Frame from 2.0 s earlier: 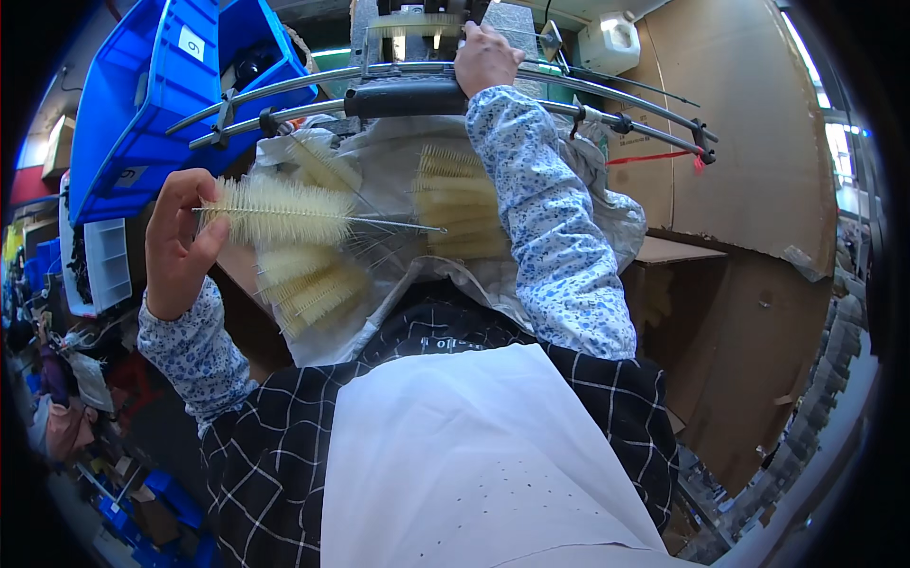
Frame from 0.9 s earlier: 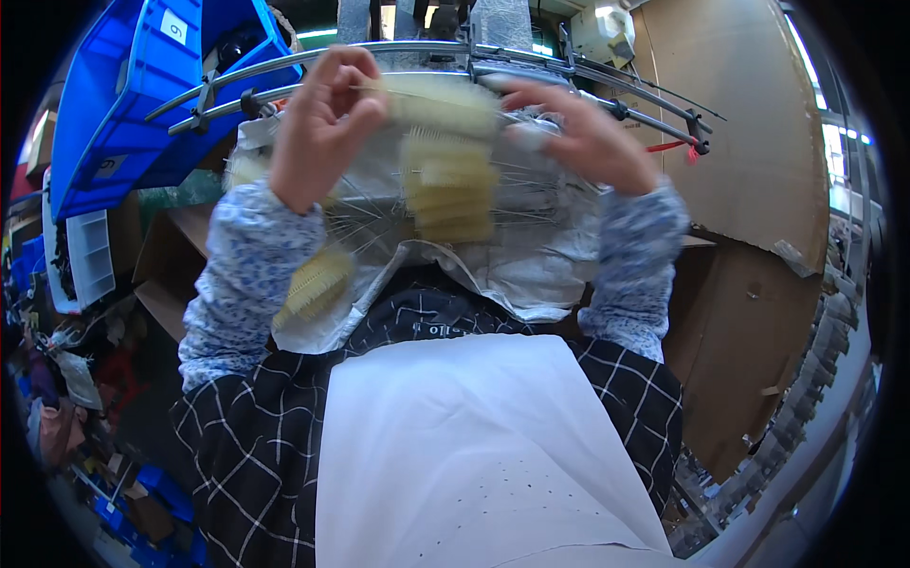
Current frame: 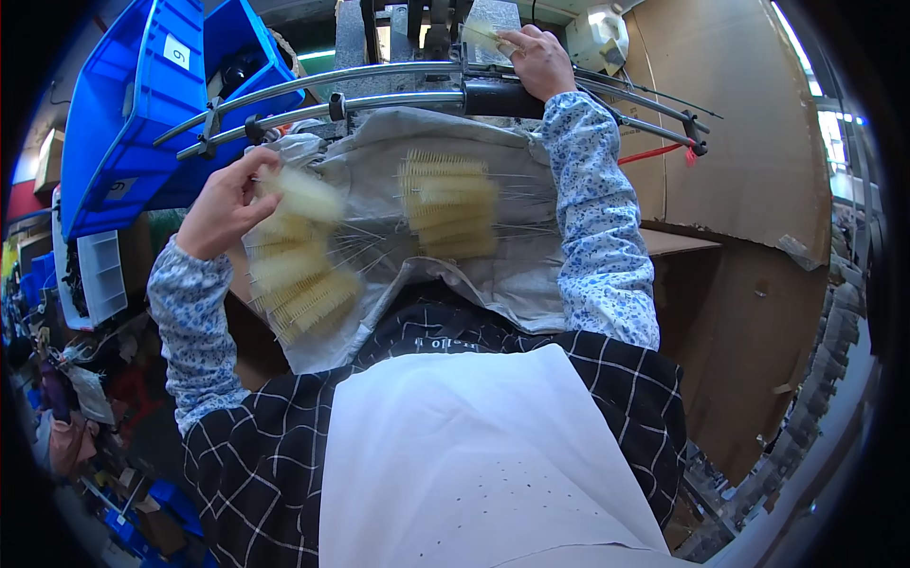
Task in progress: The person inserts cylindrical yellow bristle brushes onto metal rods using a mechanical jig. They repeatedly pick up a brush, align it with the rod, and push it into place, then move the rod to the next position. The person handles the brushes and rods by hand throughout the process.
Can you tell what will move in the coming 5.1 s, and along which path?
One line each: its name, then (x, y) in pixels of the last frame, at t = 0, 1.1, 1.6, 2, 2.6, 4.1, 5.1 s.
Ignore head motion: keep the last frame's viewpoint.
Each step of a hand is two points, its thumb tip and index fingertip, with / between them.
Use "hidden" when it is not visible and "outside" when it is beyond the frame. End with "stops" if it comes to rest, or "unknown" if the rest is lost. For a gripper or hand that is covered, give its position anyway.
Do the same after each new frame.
sliding jig carriage with black grip: (512, 97) (484, 95) (409, 97) (520, 95) (509, 93) (514, 101) (493, 94)
yellow bristle brush: (492, 37) (477, 25) (413, 22) (510, 27) (439, 172) stops
yellow bristle brush: (301, 193) (254, 186) (253, 189) (245, 166) (438, 113) (503, 28) (485, 24)
left hand: (274, 199)/(273, 172) (222, 206)/(209, 175) (214, 212)/(202, 178) (189, 192)/(180, 153) (386, 126)/(386, 95) (130, 245)/(119, 210) (124, 238)/(114, 192)
right hand: (515, 47)/(497, 33) (527, 50)/(529, 31) (470, 43)/(470, 32) (564, 43)/(563, 33) (484, 135)/(473, 106) (548, 54)/(555, 34) (536, 49)/(535, 34)

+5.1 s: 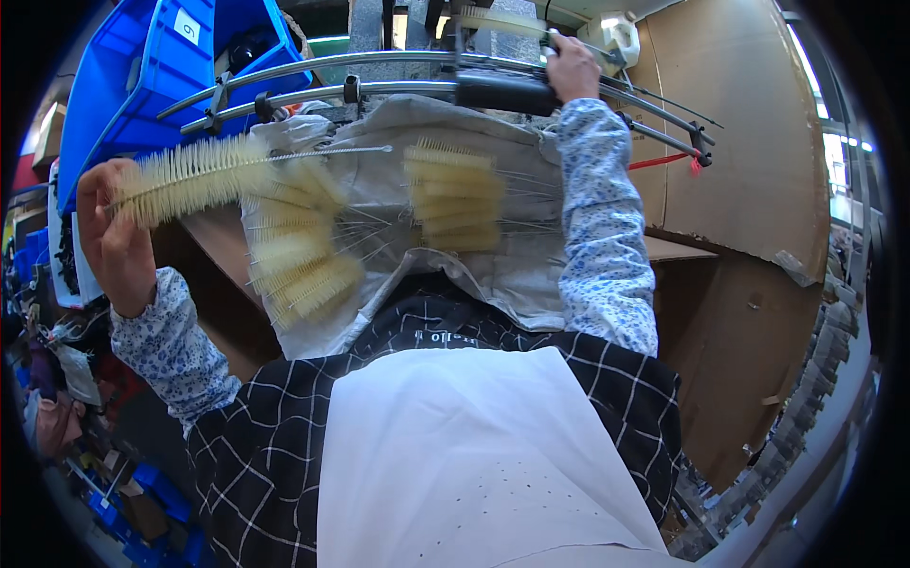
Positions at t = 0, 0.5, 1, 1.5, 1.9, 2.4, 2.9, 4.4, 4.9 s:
sliding jig carriage with black grip: (506, 91) (528, 96) (528, 96) (528, 96) (528, 96) (527, 97) (469, 87) (527, 96) (527, 96)
yellow bristle brush: (503, 21) (544, 35) (444, 157) (444, 157) (444, 157) (444, 157) (444, 157) hidden hidden
yellow bristle brush: (195, 177) (352, 125) (515, 40) (507, 28) (503, 26) (519, 27) (467, 18) hidden (448, 153)
yellow bristle brush: hidden hidden hidden (278, 191) (282, 180) (295, 200) (204, 213) (436, 160) (515, 31)
left hand: (124, 206)/(117, 158) (271, 118)/(293, 76) (287, 176)/(289, 129) (250, 196)/(253, 172) (254, 179)/(254, 155) (243, 204)/(248, 180) (135, 214)/(131, 172) (407, 169)/(404, 117) (295, 262)/(301, 233)
right hand: (553, 51)/(553, 36) (616, 79)/(609, 68) (534, 65)/(524, 48) (525, 41)/(522, 28) (525, 41)/(520, 26) (570, 52)/(579, 33) (521, 43)/(523, 32) (469, 173)/(452, 143) (535, 47)/(528, 29)

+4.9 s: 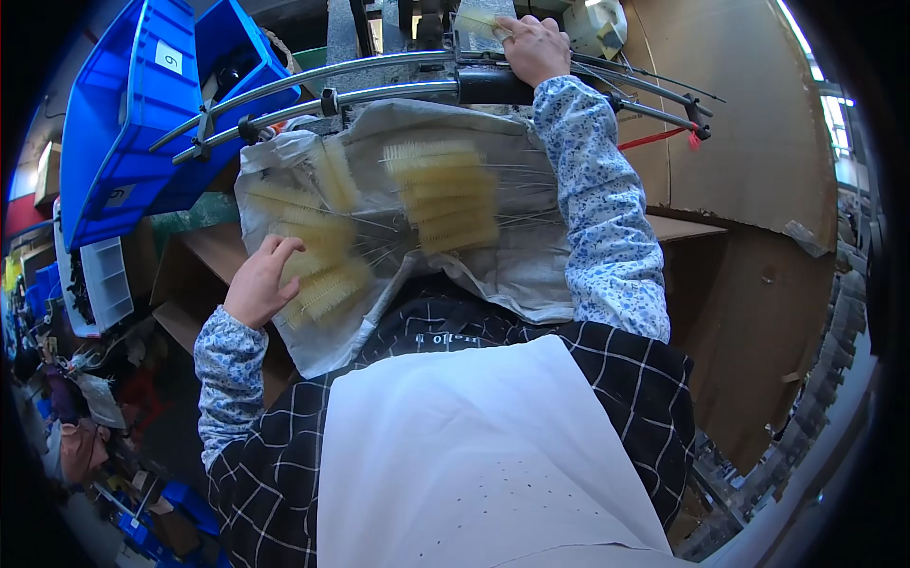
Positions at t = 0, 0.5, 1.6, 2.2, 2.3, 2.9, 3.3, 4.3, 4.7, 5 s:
sliding jig carriage with black grip: (508, 85) (508, 85) (504, 87) (392, 90) (400, 90) (524, 82) (514, 85) stops
yellow bristle brush: (481, 23) (478, 21) (492, 15) (392, 16) (400, 16) (506, 16) (457, 247) stops
yellow bristle brush: (310, 256) (275, 253) (226, 238) (242, 232) (243, 234) (268, 197) (399, 168) (488, 22) (502, 16) (498, 16)
yellow bristle brush: hidden hidden hidden hidden hidden hidden hidden (306, 235) (220, 233) (208, 254)
left hand: (295, 277)/(299, 249) (246, 273)/(248, 241) (177, 259)/(166, 215) (189, 255)/(178, 208) (190, 257)/(179, 211) (199, 214)/(198, 182) (335, 174)/(336, 137) (284, 245)/(280, 231) (165, 259)/(158, 245) (144, 270)/(130, 267)
right hand: (510, 35)/(500, 18) (506, 35)/(498, 19) (537, 37)/(543, 19) (448, 31)/(450, 16) (458, 31)/(459, 20) (570, 23)/(569, 16) (570, 145)/(551, 119) (516, 31)/(507, 15) (543, 29)/(553, 9) (547, 38)/(551, 21)

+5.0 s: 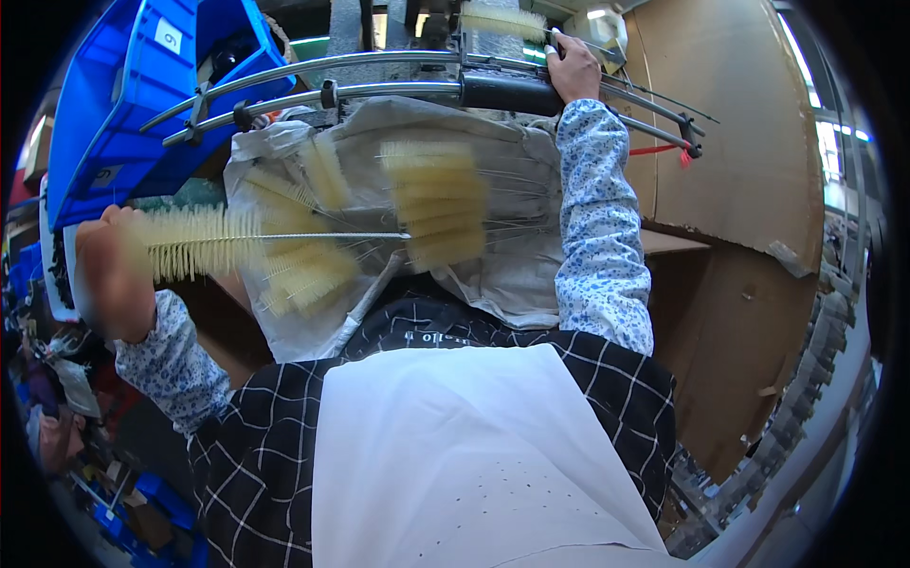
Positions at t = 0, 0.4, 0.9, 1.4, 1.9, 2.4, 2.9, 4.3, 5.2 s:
sliding jig carriage with black grip: (512, 92) (440, 85) (452, 86) (513, 92) (513, 92) (513, 92) (513, 92) (475, 88) (515, 92)
yellow bristle brush: (503, 21) (438, 14) (449, 14) (513, 25) (443, 235) (443, 235) (443, 235) (443, 235) hidden
yellow bristle brush: (196, 241) (188, 243) (194, 228) (284, 166) (405, 149) (491, 26) (490, 19) (469, 15) (430, 239)
yellow bristle brush: (323, 172) (323, 172) (323, 172) (321, 177) (320, 181) (319, 184) (263, 177) (205, 185) (392, 162)
left hand: (130, 255)/(115, 251) (124, 263)/(110, 256) (122, 250)/(116, 239) (192, 163)/(205, 134) (360, 165)/(360, 126) (315, 180)/(305, 154) (248, 183)/(234, 147) (145, 211)/(147, 182) (369, 192)/(361, 148)
right hand: (550, 47)/(556, 30) (493, 38)/(496, 25) (506, 41)/(506, 27) (586, 44)/(585, 39) (446, 153)/(429, 129) (529, 43)/(514, 24) (509, 32)/(504, 15) (524, 42)/(525, 27) (437, 158)/(422, 138)

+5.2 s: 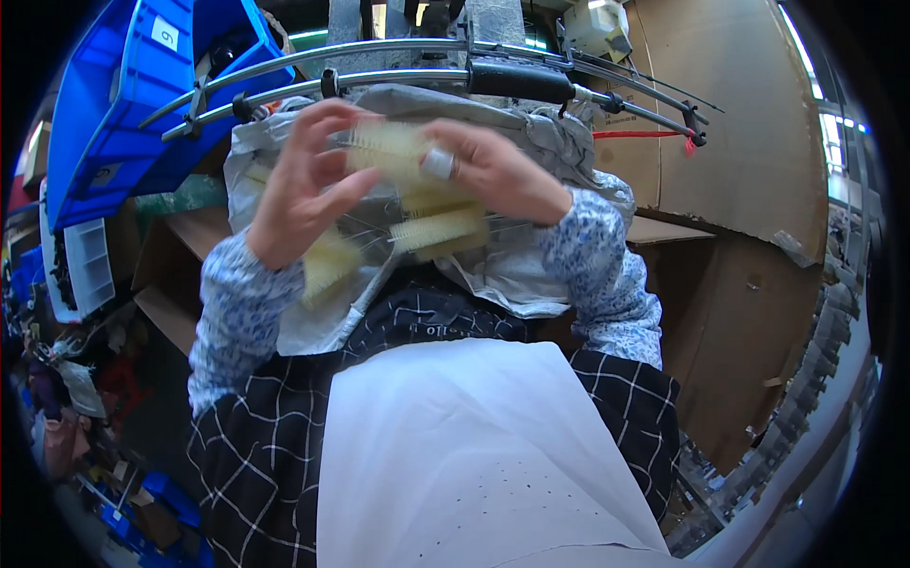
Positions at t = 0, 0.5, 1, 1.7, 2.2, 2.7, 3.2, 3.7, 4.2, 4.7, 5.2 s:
sliding jig carriage with black grip: (520, 80) (520, 80) (520, 80) (448, 75) (428, 74) (515, 79) (515, 79) (515, 79) (515, 79) (515, 79) (471, 75)
yellow bristle brush: (395, 151) (495, 15) (493, 6) (446, 3) (428, 0) (511, 10) (483, 73) (435, 195) stops
yellow bristle brush: hidden (317, 261) (310, 246) (199, 253) (265, 224) (305, 182) (436, 163) (495, 18) (490, 13) (499, 8) (468, 4)
yellow bristle brush: hidden hidden hidden hidden hidden hidden hidden (323, 259) (291, 240) (233, 247) (216, 239)
left hand: (372, 180)/(363, 135) (303, 296)/(296, 261) (287, 266)/(284, 248) (152, 265)/(146, 242) (212, 235)/(205, 211) (239, 192)/(240, 161) (400, 183)/(401, 142) (311, 285)/(317, 243) (261, 263)/(255, 235) (182, 277)/(173, 240) (158, 268)/(154, 228)
right hand: (442, 146)/(425, 125) (524, 28)/(513, 11) (526, 12)/outside (501, 28)/(505, 13) (486, 26)/(487, 12) (582, 24)/(586, 19) (485, 185)/(468, 144) (527, 33)/(522, 14) (516, 29)/(512, 11) (529, 23)/(538, 2) (520, 30)/(525, 13)

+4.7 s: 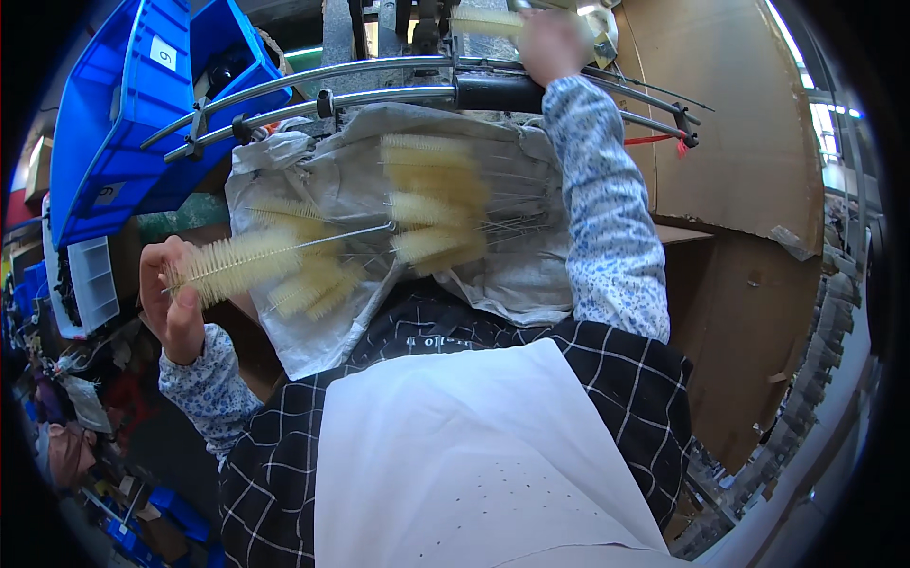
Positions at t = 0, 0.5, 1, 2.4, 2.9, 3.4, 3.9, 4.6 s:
sliding jig carriage with black grip: (505, 92) (463, 90) (408, 94) (497, 91) (497, 91) (497, 91) (490, 90) (405, 94)
yellow bristle brush: (488, 21) (457, 19) (406, 18) (442, 179) stops
yellow bristle brush: (237, 264) (221, 257) (227, 250) (485, 31) (475, 27) (471, 24) (478, 21) (406, 18)
yellow bristle brush: hidden hidden hidden (303, 262) (285, 247) (254, 234) (242, 237) (195, 215)
left hand: (189, 293)/(179, 258) (165, 284)/(160, 246) (165, 281)/(158, 240) (286, 276)/(281, 248) (258, 266)/(254, 243) (215, 260)/(204, 231) (205, 263)/(191, 233) (133, 263)/(119, 232)
right hand: (517, 35)/(525, 14) (509, 43)/(512, 25) (462, 40)/(463, 22) (511, 45)/(509, 29) (501, 41)/(495, 25) (493, 30)/(484, 12) (526, 43)/(533, 25) (456, 39)/(457, 22)

